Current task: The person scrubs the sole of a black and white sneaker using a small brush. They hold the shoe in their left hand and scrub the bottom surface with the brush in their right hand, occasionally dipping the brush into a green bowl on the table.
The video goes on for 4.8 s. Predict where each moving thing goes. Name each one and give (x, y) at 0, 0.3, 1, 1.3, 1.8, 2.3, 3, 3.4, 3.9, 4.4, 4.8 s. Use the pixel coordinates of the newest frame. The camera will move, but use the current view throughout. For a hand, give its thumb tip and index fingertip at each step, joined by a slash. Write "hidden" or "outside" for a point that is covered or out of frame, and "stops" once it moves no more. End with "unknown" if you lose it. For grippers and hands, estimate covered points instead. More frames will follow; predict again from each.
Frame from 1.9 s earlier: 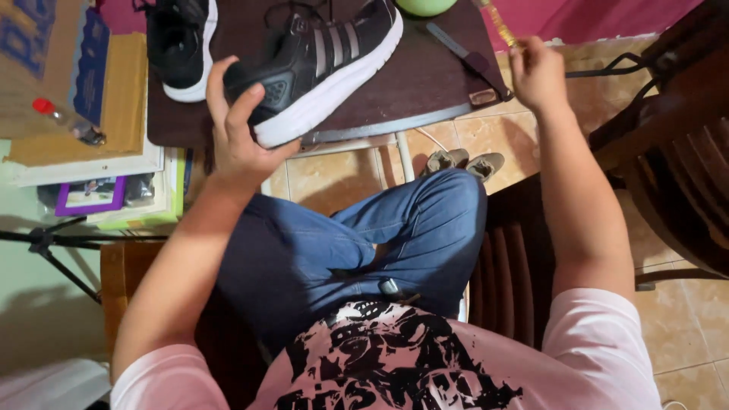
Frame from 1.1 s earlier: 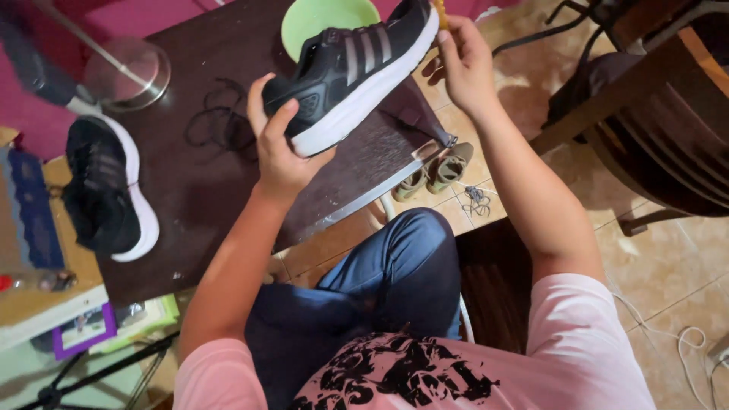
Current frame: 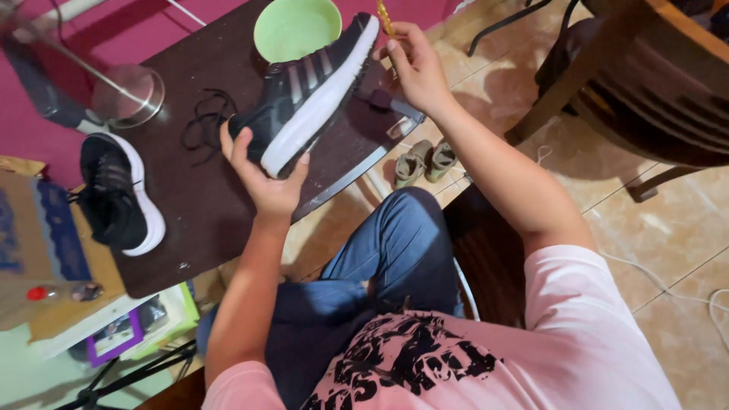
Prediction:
black and white sneaker: (308, 100) (261, 144) (235, 236) (246, 247) (257, 243) (256, 242) (251, 233) (247, 224) (257, 229) (272, 230) (270, 221)
yellow toothbrush: (384, 17) (313, 66) (316, 151) (416, 103) (394, 96) (376, 56) (331, 29) (281, 193) (313, 218) (320, 210) (308, 223)
left hand: (302, 154)/(249, 135) (235, 208)/(185, 199) (238, 275)/(191, 284) (243, 287)/(199, 298) (246, 282)/(208, 282) (239, 287)/(206, 284) (231, 287)/(202, 283) (225, 278)/(200, 283) (238, 270)/(208, 271) (248, 264)/(217, 258) (250, 259)/(217, 248)
right hand: (390, 42)/(387, 31) (339, 108)/(334, 94) (347, 165)/(338, 155) (430, 109)/(428, 96) (418, 118)/(410, 104) (402, 84)/(401, 77) (346, 51)/(340, 38) (315, 214)/(300, 199) (341, 239)/(329, 226) (347, 233)/(333, 220) (344, 243)/(324, 232)

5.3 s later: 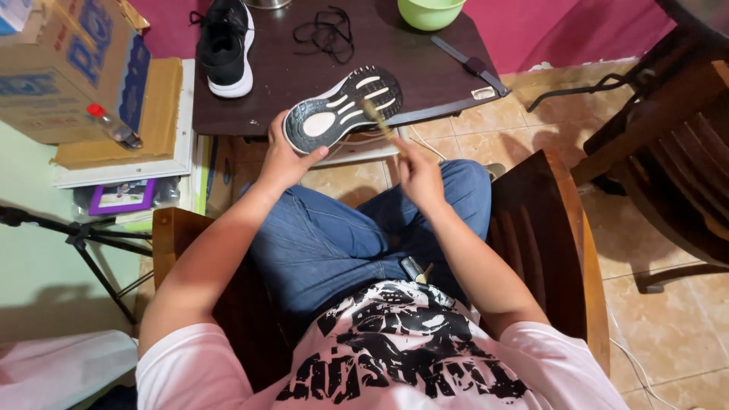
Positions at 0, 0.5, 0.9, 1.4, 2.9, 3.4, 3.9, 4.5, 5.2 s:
yellow toothbrush: (382, 122) (372, 123) (366, 125) (366, 124) (372, 125) (372, 129) (382, 121) (377, 133) (379, 130)
left hand: (329, 150)/(287, 110) (329, 159)/(288, 118) (330, 159)/(289, 118) (329, 161)/(288, 120) (332, 164)/(291, 122) (333, 163)/(291, 121) (334, 154)/(289, 112) (344, 160)/(296, 119) (348, 168)/(298, 122)

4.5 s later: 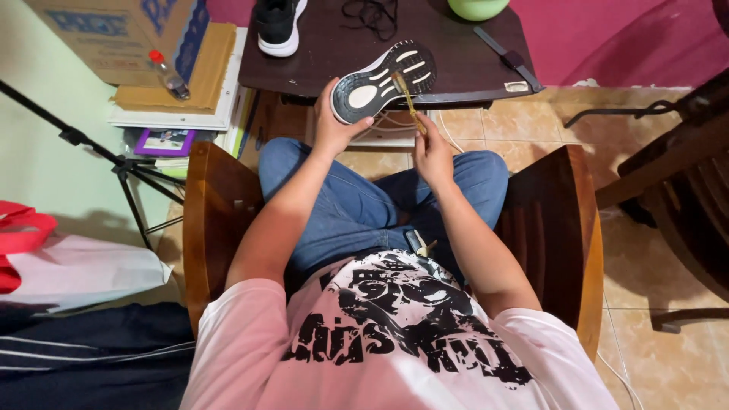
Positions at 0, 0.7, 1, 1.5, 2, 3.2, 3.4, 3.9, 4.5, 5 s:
black and white sneaker: (383, 82) (384, 83) (383, 81) (383, 81) (364, 79) (292, 88) (287, 86) (271, 63) (268, 60) (265, 56)
yellow toothbrush: (410, 102) (412, 100) (412, 100) (411, 99) (388, 92) (310, 96) (307, 94) (296, 77) (296, 78) (293, 69)
left hand: (375, 125)/(336, 79) (377, 133)/(338, 82) (378, 129)/(334, 77) (376, 127)/(338, 82) (368, 119)/(320, 87) (308, 127)/(253, 113) (303, 127)/(247, 113) (278, 119)/(219, 99) (276, 119)/(212, 97) (274, 115)/(208, 95)
right hand: (417, 134)/(415, 112) (417, 132)/(416, 111) (416, 131)/(414, 110) (415, 133)/(415, 111) (397, 126)/(393, 103) (329, 127)/(320, 107) (328, 126)/(318, 105) (316, 111)/(307, 90) (314, 112)/(307, 89) (313, 107)/(306, 84)

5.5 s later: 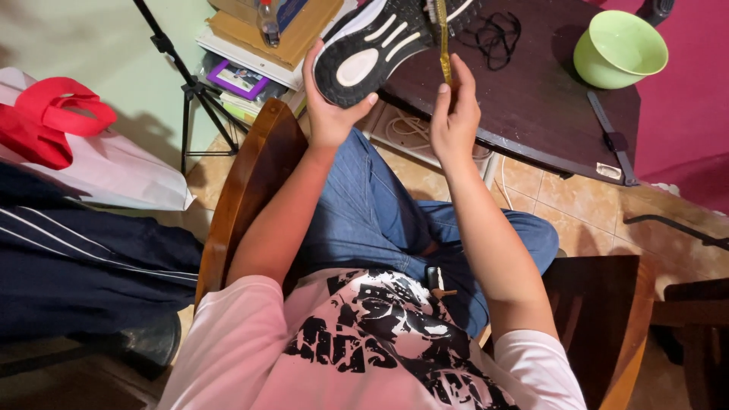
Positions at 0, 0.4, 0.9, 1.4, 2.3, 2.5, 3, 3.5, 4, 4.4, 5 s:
black and white sneaker: (390, 36) (384, 36) (400, 36) (437, 32) (441, 32) (450, 34) (517, 36) (642, 66) outside (676, 92) (547, 55)
yellow toothbrush: (443, 43) (457, 44) (478, 52) (499, 70) (473, 75) (496, 71) (544, 77) (647, 108) (728, 161) (700, 154) (586, 107)
left hand: (373, 93)/(320, 45) (372, 89)/(317, 42) (382, 92)/(327, 40) (404, 95)/(354, 34) (407, 94)/(359, 34) (413, 94)/(368, 32) (462, 93)/(428, 24) (570, 105)/(557, 34) (650, 144)/(653, 71) (598, 127)/(589, 57) (503, 120)/(464, 53)
right hand: (447, 85)/(455, 56) (473, 99)/(474, 63) (493, 106)/(493, 73) (502, 119)/(510, 89) (481, 122)/(486, 96) (496, 119)/(506, 91) (534, 120)/(550, 96) (615, 144)/(636, 125) (685, 189)/(710, 178) (661, 187)/(694, 173) (566, 147)/(587, 122)

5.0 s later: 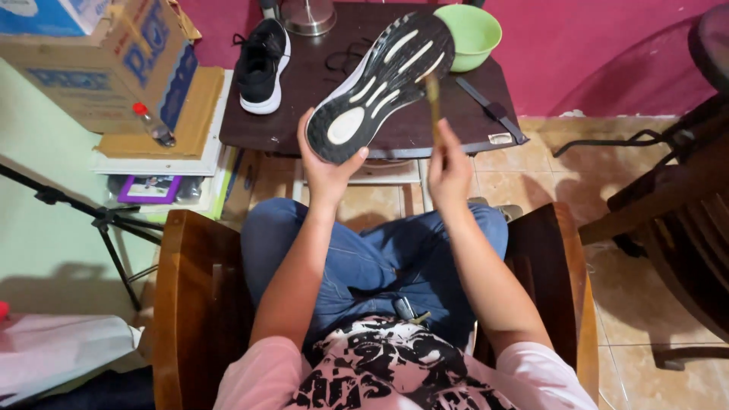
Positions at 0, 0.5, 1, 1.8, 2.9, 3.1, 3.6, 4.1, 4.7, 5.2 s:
black and white sneaker: (379, 85) (355, 142) (359, 142) stops
yellow toothbrush: (435, 109) (422, 150) (414, 154) (389, 173) (404, 159) (403, 159) (397, 156) (391, 161) (383, 160) (385, 160)
left hand: (372, 149)/(312, 109) (347, 184)/(302, 146) (350, 181)/(310, 139) (349, 194)/(309, 150) (350, 184)/(311, 145) (343, 182)/(310, 144) stops
right hand: (439, 145)/(441, 121) (421, 181)/(427, 167) (417, 186)/(418, 171) (396, 203)/(396, 189) (412, 189)/(412, 174) (413, 193)/(411, 177) (406, 185)/(405, 170) (400, 193)/(397, 176) stops

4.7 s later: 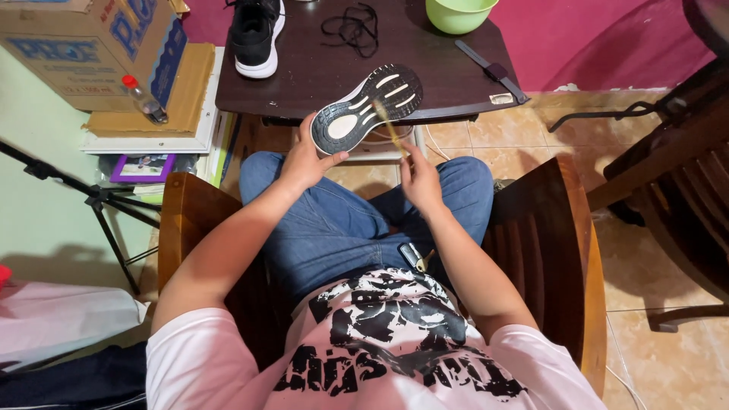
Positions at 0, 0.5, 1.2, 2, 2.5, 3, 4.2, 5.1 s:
yellow toothbrush: (388, 126) (390, 126) (411, 116) (453, 87) (482, 43) (468, 48) (411, 115) (419, 118)
left hand: (350, 152)/(313, 111) (349, 153)/(314, 112) (350, 152)/(313, 112) (357, 142)/(322, 98) (358, 148)/(323, 103) (358, 140)/(330, 102) (357, 138)/(321, 98) (356, 138)/(321, 102)
right hand: (402, 162)/(401, 144) (404, 159)/(401, 142) (428, 142)/(424, 128) (463, 110)/(465, 101) (492, 72)/(502, 68) (480, 71)/(495, 65) (423, 142)/(418, 144) (425, 146)/(419, 148)

